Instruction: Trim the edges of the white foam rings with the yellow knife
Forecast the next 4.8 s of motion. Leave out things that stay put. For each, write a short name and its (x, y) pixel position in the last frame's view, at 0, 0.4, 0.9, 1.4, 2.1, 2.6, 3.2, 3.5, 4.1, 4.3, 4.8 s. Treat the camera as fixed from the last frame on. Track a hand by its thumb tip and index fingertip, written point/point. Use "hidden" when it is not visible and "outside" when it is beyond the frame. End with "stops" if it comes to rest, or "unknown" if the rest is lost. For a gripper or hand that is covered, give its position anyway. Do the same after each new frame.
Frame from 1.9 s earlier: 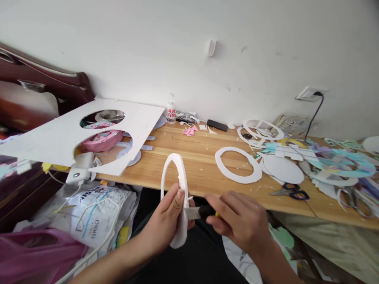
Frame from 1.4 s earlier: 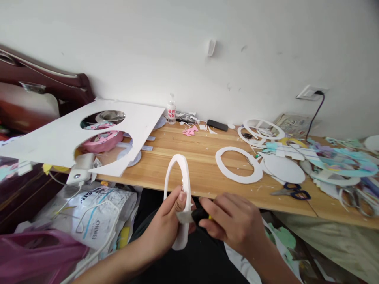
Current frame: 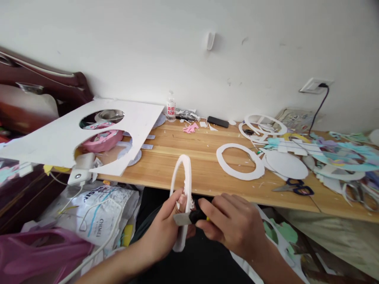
white foam ring: (182, 200) (181, 201) (178, 200) (179, 200) (181, 203) (162, 208) (173, 210) (174, 209) (174, 206) stops
yellow and black utility knife: (200, 215) (201, 214) (204, 210) (203, 208) (210, 207) (204, 215) (203, 212) (198, 222) (205, 208) (201, 213) (198, 217)
left hand: (187, 193)/(191, 205) (188, 194)/(190, 211) (186, 199)/(191, 211) (187, 202)/(191, 213) (185, 207)/(190, 224) (180, 194)/(190, 207) (179, 193)/(187, 218) (179, 200)/(188, 221) (175, 198)/(187, 222) (180, 205)/(190, 219) (182, 204)/(190, 221)
right hand: (202, 221)/(202, 203) (202, 219)/(204, 202) (203, 215)/(205, 202) (202, 211)/(205, 200) (211, 207)/(210, 200) (204, 217)/(204, 205) (204, 216)/(203, 203) (197, 229)/(198, 208) (204, 211)/(204, 199) (202, 215)/(203, 202) (201, 220)/(201, 205)

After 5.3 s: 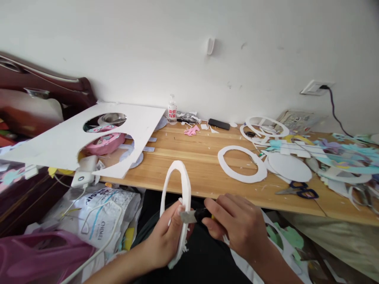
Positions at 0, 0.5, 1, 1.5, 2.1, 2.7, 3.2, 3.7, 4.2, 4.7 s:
white foam ring: (176, 211) (178, 210) (166, 203) (178, 202) (178, 203) (177, 202) (178, 204) (176, 206) (174, 200) (173, 202)
yellow and black utility knife: (204, 215) (202, 214) (205, 213) (200, 213) (199, 210) (207, 208) (206, 215) (204, 210) (204, 220) (199, 221)
left hand: (181, 206)/(187, 228) (183, 213)/(189, 234) (181, 197)/(192, 211) (183, 191)/(188, 209) (184, 193)/(188, 210) (181, 193)/(189, 214) (181, 197)/(188, 218) (180, 200)/(186, 221) (181, 197)/(191, 209) (178, 194)/(183, 214)
right hand: (205, 217)/(204, 206) (204, 215)/(204, 204) (205, 214)/(204, 204) (200, 215)/(202, 204) (199, 213)/(201, 203) (207, 209)/(207, 202) (208, 215)/(206, 206) (206, 210)/(205, 203) (206, 220)/(204, 210) (199, 224)/(198, 212)

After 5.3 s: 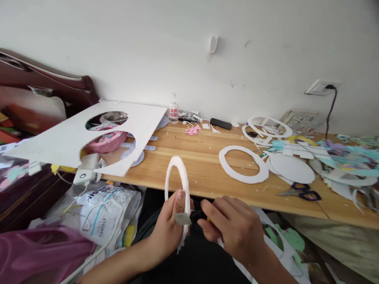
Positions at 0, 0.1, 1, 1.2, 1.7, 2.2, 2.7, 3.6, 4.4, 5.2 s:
white foam ring: (178, 201) (177, 202) (180, 203) (179, 201) (178, 202) (185, 200) (178, 199) (182, 202) (181, 194) (184, 197)
yellow and black utility knife: (200, 217) (207, 209) (210, 213) (203, 218) (209, 217) (206, 223) (207, 220) (214, 206) (204, 213) (209, 207)
left hand: (182, 192)/(187, 214) (181, 192)/(187, 213) (187, 195)/(192, 217) (185, 195)/(190, 213) (187, 203)/(192, 223) (183, 194)/(191, 217) (184, 194)/(189, 215) (194, 202)/(195, 222) (184, 191)/(190, 214) (189, 205)/(194, 219)
right hand: (202, 216)/(202, 207) (209, 208)/(208, 201) (210, 213)/(209, 206) (206, 217)/(205, 209) (213, 214)/(211, 206) (211, 223)/(206, 212) (208, 221)/(207, 213) (215, 204)/(213, 199) (205, 215)/(205, 205) (209, 208)/(210, 201)

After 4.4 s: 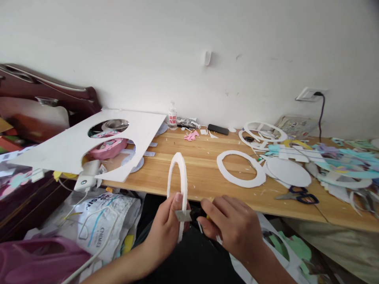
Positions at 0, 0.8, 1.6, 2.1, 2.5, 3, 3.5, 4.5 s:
white foam ring: (178, 196) (181, 200) (180, 203) (179, 203) (183, 205) (182, 204) (178, 207) (178, 204)
yellow and black utility knife: (200, 215) (204, 209) (202, 212) (203, 217) (204, 214) (206, 212) (203, 212) (201, 206)
left hand: (180, 194)/(187, 216) (186, 207)/(191, 221) (186, 196)/(190, 212) (183, 195)/(191, 214) (186, 198)/(191, 217) (188, 199)/(194, 211) (186, 195)/(192, 210) (185, 194)/(186, 211)
right hand: (199, 216)/(201, 207) (204, 209)/(205, 203) (203, 212)/(202, 205) (205, 217)/(204, 208) (204, 215)/(205, 206) (208, 214)/(206, 204) (204, 211)/(203, 204) (198, 208)/(199, 202)

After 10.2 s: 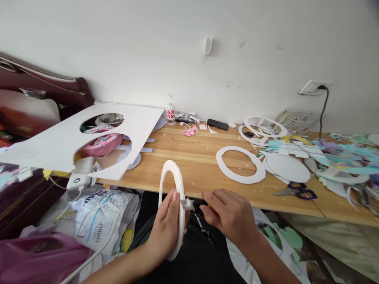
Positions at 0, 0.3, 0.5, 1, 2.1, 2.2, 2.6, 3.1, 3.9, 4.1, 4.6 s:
white foam ring: (173, 207) (174, 202) (174, 204) (175, 204) (174, 196) (173, 196) (177, 201) (178, 200) (173, 201) (167, 209) (172, 211)
yellow and black utility knife: (202, 204) (195, 219) (202, 211) (195, 210) (194, 215) (193, 215) (198, 217) (195, 210) (199, 206) (198, 209) (200, 210)
left hand: (180, 192)/(185, 208) (180, 191)/(184, 210) (181, 191)/(184, 210) (180, 193)/(184, 210) (175, 189)/(181, 212) (175, 189)/(181, 212) (177, 195)/(184, 216) (178, 194)/(185, 211) (180, 196)/(187, 203) (175, 184)/(181, 205) (179, 188)/(187, 208)
right hand: (201, 205)/(202, 201) (197, 217)/(198, 209) (200, 213)/(200, 207) (198, 209)/(198, 204) (194, 216)/(197, 207) (194, 216)/(196, 207) (198, 218)/(198, 208) (196, 210)/(198, 203) (199, 205)/(199, 199) (200, 209)/(198, 202) (202, 208)/(199, 200)

